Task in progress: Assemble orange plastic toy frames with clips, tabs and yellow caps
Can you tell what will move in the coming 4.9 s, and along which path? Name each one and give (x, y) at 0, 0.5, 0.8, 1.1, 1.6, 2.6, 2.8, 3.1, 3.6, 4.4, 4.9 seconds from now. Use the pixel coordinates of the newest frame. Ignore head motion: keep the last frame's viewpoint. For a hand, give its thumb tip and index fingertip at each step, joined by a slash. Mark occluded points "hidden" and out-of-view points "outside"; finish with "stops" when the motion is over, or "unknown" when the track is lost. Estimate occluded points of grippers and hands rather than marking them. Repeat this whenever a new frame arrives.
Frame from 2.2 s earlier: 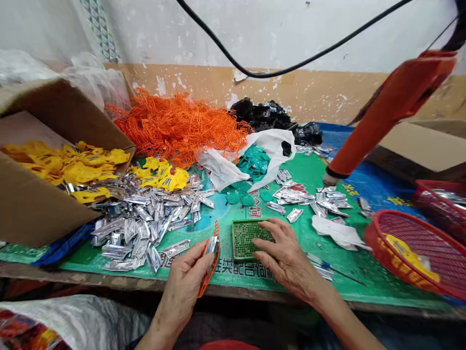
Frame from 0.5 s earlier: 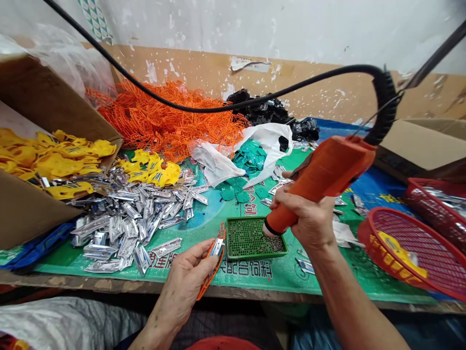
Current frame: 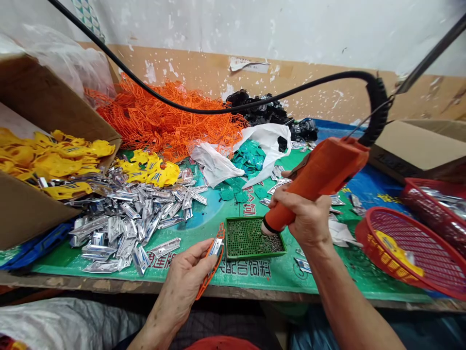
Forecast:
orange electric screwdriver: (317, 181) (318, 184) (317, 183) (348, 165) (321, 175) (313, 177) (317, 180) (321, 180) (328, 187) (323, 189) (321, 190)
left hand: (223, 252)/(225, 238) (223, 252)/(225, 237) (225, 253)/(228, 237) (225, 254)/(230, 238) (226, 257)/(234, 245) (226, 260)/(234, 245) (225, 262)/(233, 246) (223, 257)/(228, 244) (220, 249)/(220, 237) (216, 250)/(216, 237) (222, 253)/(219, 238)
right hand: (275, 190)/(282, 185) (274, 193)/(284, 183) (273, 192)/(281, 192) (290, 179)/(302, 164) (255, 193)/(280, 170) (242, 202)/(258, 190) (238, 207)/(253, 186) (245, 208)/(257, 191) (275, 198)/(293, 181) (275, 197)/(284, 199) (273, 199)/(283, 201)

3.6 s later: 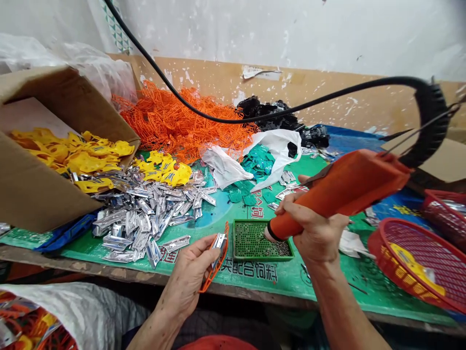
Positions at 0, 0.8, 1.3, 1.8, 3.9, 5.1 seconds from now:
orange electric screwdriver: (339, 193) (334, 195) (331, 195) (357, 183) (327, 217) hidden
orange toy frame with silver clip and green tab: (216, 257) (216, 256) (220, 259) (222, 266) (220, 265) (224, 254)
left hand: (230, 247)/(229, 236) (225, 248)/(225, 236) (230, 251)/(227, 237) (233, 272)/(235, 246) (230, 263)/(236, 265) (206, 253)/(213, 240)
right hand: (285, 201)/(303, 186) (285, 200)/(294, 202) (283, 202)/(293, 205) (302, 193)/(318, 182) (249, 230)/(253, 217) unknown

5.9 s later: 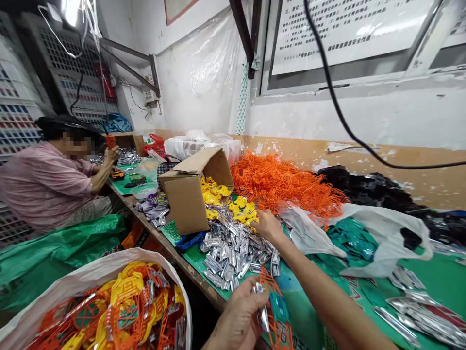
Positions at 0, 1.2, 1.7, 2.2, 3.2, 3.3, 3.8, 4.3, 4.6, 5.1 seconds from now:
orange toy frame with silver clip and green tab: (275, 309) (289, 319) (306, 330) (318, 338) (306, 338) (306, 338) (315, 338) outside outside outside
yellow plastic cap with blue markings: hidden (299, 307) (324, 330) outside outside outside (340, 345) (302, 309) (303, 319) (307, 331)
left hand: (272, 291)/(271, 278) (302, 332)/(306, 295) (306, 349)/(313, 309) outside/(359, 345) outside outside outside (301, 311)/(309, 310) (295, 303)/(307, 311) (320, 337)/(322, 347)
right hand: (252, 221)/(255, 217) (299, 316)/(299, 295) (322, 348)/(319, 305) outside/(344, 321) outside/(346, 329) outside/(346, 329) outside/(334, 321) (310, 321)/(300, 292) (308, 326)/(301, 303) (326, 346)/(316, 317)

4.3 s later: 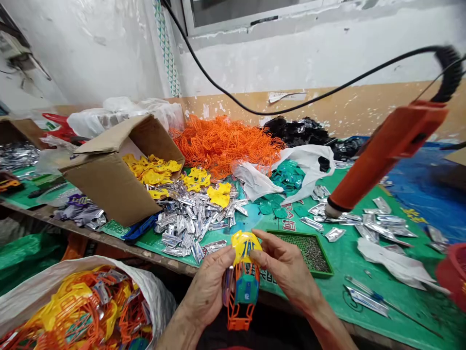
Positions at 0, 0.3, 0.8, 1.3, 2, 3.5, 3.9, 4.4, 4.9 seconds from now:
orange electric screwdriver: (382, 154) (382, 154) (382, 154) (441, 131) (348, 187) (347, 202) (400, 192) (375, 203) (362, 209)
orange toy frame with silver clip and green tab: (243, 288) (245, 291) (247, 301) (255, 306) (259, 303) (268, 312) (272, 319) (272, 316) (272, 315)
yellow plastic cap with blue markings: (245, 246) (249, 252) (251, 259) (259, 264) (261, 264) (267, 270) stops
left hand: (241, 249)/(251, 244) (239, 243)/(252, 244) (257, 260)/(263, 265) (263, 265)/(268, 271) (267, 267)/(268, 275) (275, 271)/(277, 275) (278, 274)/(280, 281) (278, 271)/(283, 277) (279, 272)/(284, 273)
right hand: (251, 252)/(247, 233) (253, 255)/(250, 240) (264, 263)/(259, 246) (393, 158)/(435, 135) (303, 202)/(309, 181) (303, 213)/(308, 202) (328, 211)/(337, 184) (305, 224)/(320, 193) (299, 229)/(304, 211)

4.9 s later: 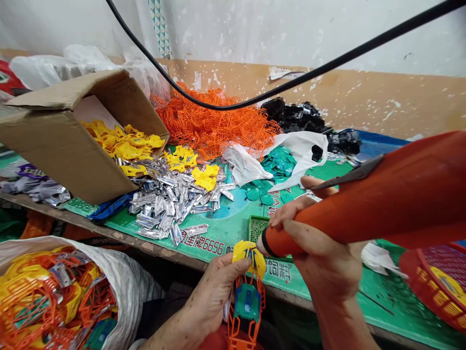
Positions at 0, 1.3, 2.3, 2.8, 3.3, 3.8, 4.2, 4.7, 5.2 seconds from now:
orange electric screwdriver: (368, 199) (380, 220) (357, 197) (354, 196) (398, 195) (385, 220) (376, 218) (388, 219) (382, 214)
orange toy frame with silver clip and green tab: (246, 301) (246, 309) (243, 296) (245, 297) (245, 295) (243, 293) (244, 292) (246, 294) (247, 297)
left hand: (259, 260)/(264, 259) (258, 267)/(261, 270) (256, 258)/(257, 259) (257, 258)/(258, 260) (254, 254)/(254, 257) (252, 253)/(252, 259) (251, 252)/(251, 258) (253, 255)/(254, 261) (252, 257)/(253, 267)
right hand: (286, 218)/(295, 198) (282, 232)/(292, 204) (300, 202)/(308, 207) (296, 205)/(303, 206) (320, 206)/(333, 198) (310, 232)/(330, 200) (305, 230)/(321, 197) (320, 231)/(333, 205) (317, 227)/(327, 196)

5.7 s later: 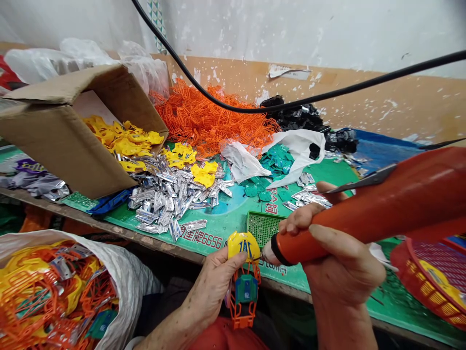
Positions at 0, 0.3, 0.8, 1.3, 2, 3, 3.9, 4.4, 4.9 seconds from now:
orange electric screwdriver: (375, 209) (379, 209) (385, 211) (376, 211) (374, 213) (385, 235) (375, 200) (358, 200) (356, 199)
left hand: (250, 252)/(252, 263) (253, 255)/(256, 260) (253, 257)/(256, 261) (254, 257)/(255, 262) (251, 252)/(251, 261) (250, 252)/(249, 260) (253, 253)/(254, 258) (254, 263)/(259, 264) (252, 254)/(254, 268)
right hand: (311, 221)/(322, 189) (314, 224)/(326, 188) (318, 224)/(330, 191) (314, 224)/(326, 193) (309, 225)/(324, 193) (293, 230)/(318, 213) (310, 200)/(322, 205) (300, 204)/(306, 209) (297, 203)/(306, 208)

